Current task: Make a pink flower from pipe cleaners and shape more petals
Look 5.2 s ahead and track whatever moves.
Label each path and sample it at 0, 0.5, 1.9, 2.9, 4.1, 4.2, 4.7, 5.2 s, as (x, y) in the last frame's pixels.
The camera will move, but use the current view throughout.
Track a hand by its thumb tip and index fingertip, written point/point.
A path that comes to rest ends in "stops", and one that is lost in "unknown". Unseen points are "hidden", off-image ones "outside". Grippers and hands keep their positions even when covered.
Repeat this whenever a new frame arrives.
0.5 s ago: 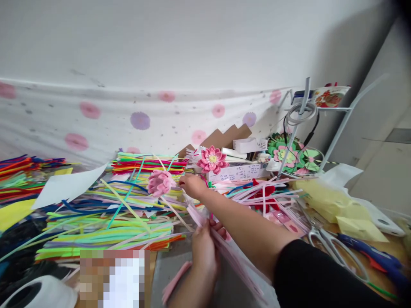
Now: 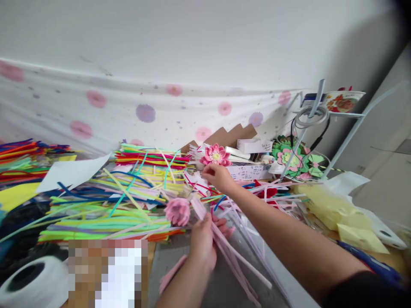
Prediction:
pale pink pipe cleaner flower with stem: (178, 211) (178, 211) (170, 168) (173, 178) stops
bunch of pale pink pipe cleaners: (222, 244) (243, 278) (217, 244) (263, 289) (258, 280) (254, 283) (228, 267) (236, 294)
pale pink pipe cleaner: hidden hidden hidden hidden hidden hidden (302, 251) outside
left hand: (212, 212)/(216, 219) (239, 229)/(244, 239) (215, 215)/(226, 227) (244, 232)/(250, 238) (251, 239)/(251, 240) (249, 237)/(250, 238) (233, 230)/(231, 226) (254, 235)/(255, 233)
right hand: (205, 176)/(203, 177) (256, 281)/(237, 279) (178, 176)/(181, 174) (256, 281)/(245, 277) (269, 281)/(256, 272) (271, 278)/(258, 269) (305, 241)/(301, 244) (309, 286)/(302, 283)

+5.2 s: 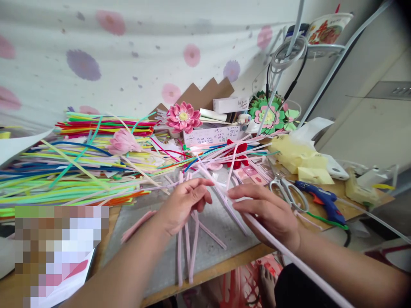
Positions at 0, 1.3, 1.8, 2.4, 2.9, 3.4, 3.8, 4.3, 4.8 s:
pale pink pipe cleaner: (260, 227) (221, 198) (217, 192) (224, 194) (223, 191) (223, 189) (223, 190) (218, 188) (183, 168)
left hand: (203, 182)/(209, 182) (208, 188)/(206, 186) (202, 182)/(202, 187) (202, 183)/(200, 189) (201, 183)/(199, 187) (201, 183)/(199, 188) (200, 182)/(199, 187) (200, 182)/(198, 189) (193, 180)/(194, 188)
right hand: (242, 213)/(233, 211) (228, 201)/(228, 208) (231, 205)/(227, 188) (239, 203)/(236, 189) (237, 204)/(237, 194) (235, 204)/(236, 197) (235, 204)/(234, 195) (238, 195)/(239, 199) (202, 185)/(196, 186)

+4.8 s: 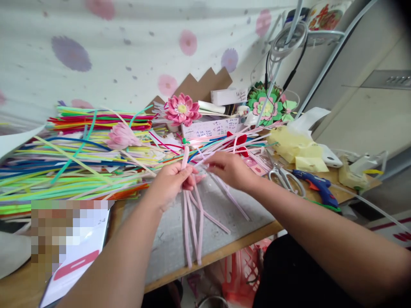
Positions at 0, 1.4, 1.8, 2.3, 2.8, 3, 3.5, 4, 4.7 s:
bunch of pale pink pipe cleaners: (192, 218) (192, 218) (192, 218) (192, 218) (192, 218) (192, 218) (204, 198) (171, 168) (191, 178)
pale pink pipe cleaner: (186, 160) (200, 177) (200, 174) (207, 182) (209, 188) (210, 192) (200, 179) hidden hidden
pale pink pipe cleaner: (201, 222) (224, 174) (218, 172) (233, 172) (233, 187) (228, 200) (211, 207) hidden hidden
pale pink pipe cleaner: (211, 218) (211, 218) (211, 218) (211, 218) (211, 218) (211, 218) (211, 218) (211, 218) (208, 177)
left hand: (197, 171)/(197, 178) (222, 186)/(219, 193) (217, 185)/(214, 192) (223, 194)/(218, 205) (227, 201)/(222, 212) (229, 200)/(231, 207) (221, 189)/(219, 199) (185, 160)/(183, 163) (199, 180)/(198, 180)
right hand: (205, 176)/(199, 177) (228, 152)/(226, 155) (226, 151)/(224, 151) (238, 168)/(221, 162) (238, 161)/(235, 171) (224, 166)/(227, 176) (221, 174)/(213, 178) (203, 175)/(195, 179) (207, 187)/(204, 184)

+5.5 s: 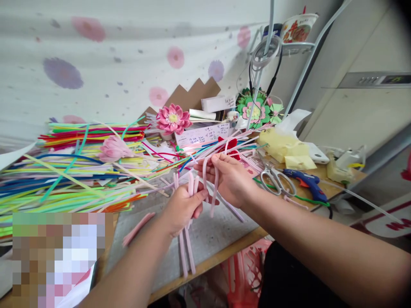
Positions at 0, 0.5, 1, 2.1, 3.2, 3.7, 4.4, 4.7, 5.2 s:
bunch of pale pink pipe cleaners: (193, 190) (194, 198) (197, 199) (189, 188) (188, 206) (157, 184) (159, 187) (168, 186) (170, 185)
pale pink pipe cleaner: (211, 169) (209, 192) (216, 185) (224, 186) (188, 211) hidden hidden hidden hidden
pale pink pipe cleaner: (189, 244) (189, 244) (189, 244) (189, 244) (189, 244) (189, 244) (198, 186) (190, 165) (199, 186)
left hand: (210, 190)/(210, 195) (214, 196)/(211, 197) (217, 199)/(209, 199) (205, 198)/(199, 198) (206, 191)/(208, 203) (170, 165)/(172, 175) (178, 171)/(178, 182) (186, 173)/(188, 175) (187, 173)/(185, 176)
right hand: (211, 157)/(214, 162) (208, 152)/(213, 161) (213, 150)/(212, 154) (252, 176)/(250, 184) (203, 186)/(199, 186) (191, 181)/(187, 182) (191, 184)/(188, 185) (199, 181)/(201, 186) (210, 196)/(213, 198)

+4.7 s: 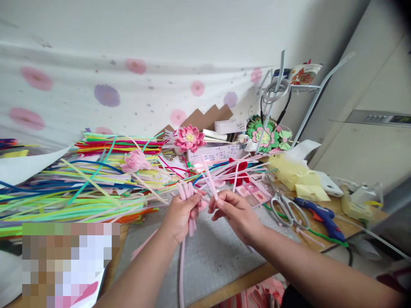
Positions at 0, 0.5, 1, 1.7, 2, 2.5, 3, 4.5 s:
bunch of pale pink pipe cleaners: (188, 204) (188, 204) (203, 211) (192, 207) (193, 206) (201, 205) (205, 215) (185, 226)
pale pink pipe cleaner: (212, 187) (217, 207) (242, 219) (224, 200) (221, 199) (225, 199) (213, 225) hidden
left hand: (204, 193)/(204, 194) (205, 193)/(201, 194) (220, 207)/(215, 209) (208, 197)/(206, 199) (209, 198)/(208, 200) (213, 210)/(210, 218) (223, 216)/(219, 220) (189, 235)/(182, 235)
right hand: (217, 202)/(217, 207) (224, 219)/(227, 221) (257, 239)/(249, 230) (243, 206)/(236, 200) (236, 200)/(235, 204) (239, 193)/(235, 189) (227, 215)/(221, 208) unknown

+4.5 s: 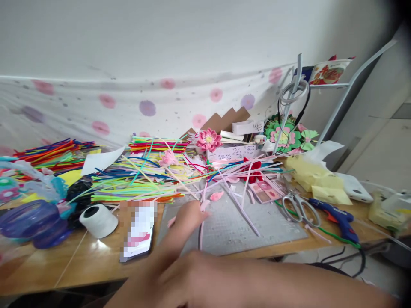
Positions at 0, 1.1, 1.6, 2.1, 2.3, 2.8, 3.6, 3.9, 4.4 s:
bunch of pale pink pipe cleaners: (204, 206) (211, 211) (198, 207) (196, 204) (195, 202) (192, 197) (193, 201) (185, 203) (212, 240)
pale pink pipe cleaner: (202, 229) (245, 209) (219, 205) (221, 207) (221, 207) (218, 204) (219, 205) (216, 226) (217, 257)
left hand: (206, 213)/(201, 211) (219, 198)/(219, 195) (208, 195)/(207, 201) (208, 194)/(206, 190) (208, 194)/(206, 192) (204, 193)/(204, 195) (205, 197)/(205, 201) (207, 208)/(207, 206) (230, 236)/(229, 244)
right hand: outside (236, 208)/(233, 208) (232, 209)/(230, 212) (235, 211)/(232, 213) (238, 210)/(232, 211) (235, 212)/(229, 201) (236, 205)/(234, 207) (238, 219)/(238, 222) (231, 226)/(230, 229)

